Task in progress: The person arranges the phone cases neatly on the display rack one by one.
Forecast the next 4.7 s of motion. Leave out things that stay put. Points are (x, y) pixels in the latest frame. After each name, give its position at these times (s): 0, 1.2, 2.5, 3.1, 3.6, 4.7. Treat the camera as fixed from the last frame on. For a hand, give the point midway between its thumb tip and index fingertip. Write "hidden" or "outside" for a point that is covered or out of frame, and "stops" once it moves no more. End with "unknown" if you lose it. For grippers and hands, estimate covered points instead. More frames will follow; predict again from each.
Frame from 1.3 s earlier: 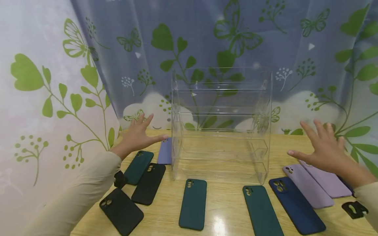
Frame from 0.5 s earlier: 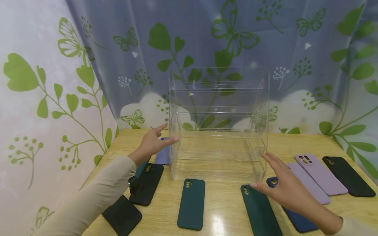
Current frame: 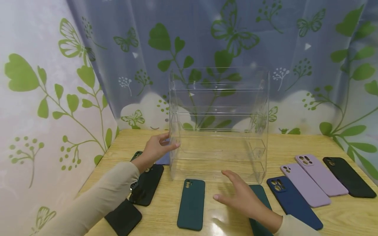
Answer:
dark teal phone case: (191, 205) (193, 204) (201, 210) (201, 210) (202, 209) (201, 156)
right hand: (216, 178) (190, 197) (189, 193) (188, 196) (190, 193) (195, 140)

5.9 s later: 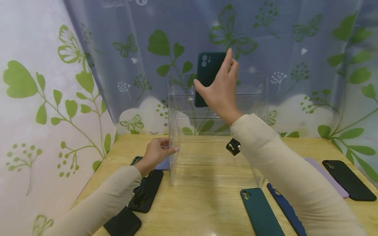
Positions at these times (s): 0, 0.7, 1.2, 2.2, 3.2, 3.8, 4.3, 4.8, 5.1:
dark teal phone case: (210, 79) (210, 66) (209, 64) (208, 68) (205, 69) (201, 70) (196, 70) stops
right hand: (211, 65) (211, 54) (210, 53) (208, 58) (203, 74) (202, 76) (200, 79) (201, 79) (202, 84)

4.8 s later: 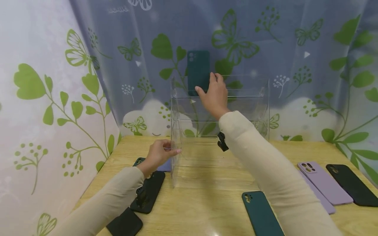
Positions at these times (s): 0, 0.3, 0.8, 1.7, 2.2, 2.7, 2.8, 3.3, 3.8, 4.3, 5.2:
dark teal phone case: (262, 215) (262, 215) (262, 215) (262, 215) (260, 215) (259, 216) (258, 216) (258, 215) (257, 214) (256, 209) (247, 151)
right hand: (203, 82) (205, 86) (218, 102) (246, 172) (250, 197) (245, 206) (245, 207) (247, 203) (246, 203) (246, 199) (242, 141)

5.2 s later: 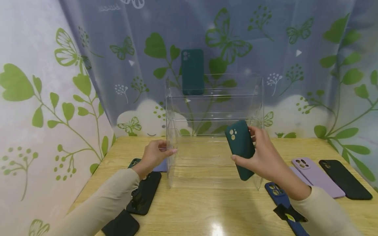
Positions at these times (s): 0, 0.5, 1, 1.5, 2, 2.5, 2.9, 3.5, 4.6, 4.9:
dark teal phone case: (243, 149) (240, 106) (241, 71) (239, 60) (235, 63) (235, 66) (233, 68) (230, 70) stops
right hand: (237, 139) (237, 98) (237, 66) (236, 53) (233, 56) (233, 60) (232, 62) (229, 70) (230, 78) (234, 89)

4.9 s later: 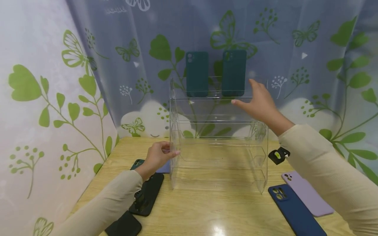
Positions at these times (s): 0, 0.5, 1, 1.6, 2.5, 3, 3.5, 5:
navy blue phone case: (297, 211) (297, 211) (297, 211) (297, 211) (294, 210) (295, 207) (299, 197) (240, 129)
right hand: (238, 91) (257, 119) (274, 160) (275, 185) (272, 192) (276, 186) (282, 173) (234, 115)

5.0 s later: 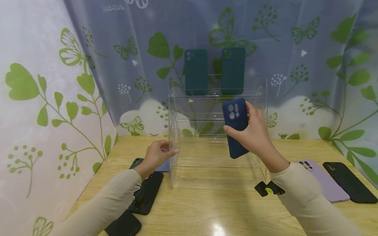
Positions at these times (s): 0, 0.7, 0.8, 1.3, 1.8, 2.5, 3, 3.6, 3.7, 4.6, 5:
navy blue phone case: (237, 128) (216, 106) (214, 103) (207, 90) (205, 88) (199, 94) stops
right hand: (233, 113) (214, 95) (212, 92) (207, 81) (204, 79) (198, 85) (196, 94) unknown

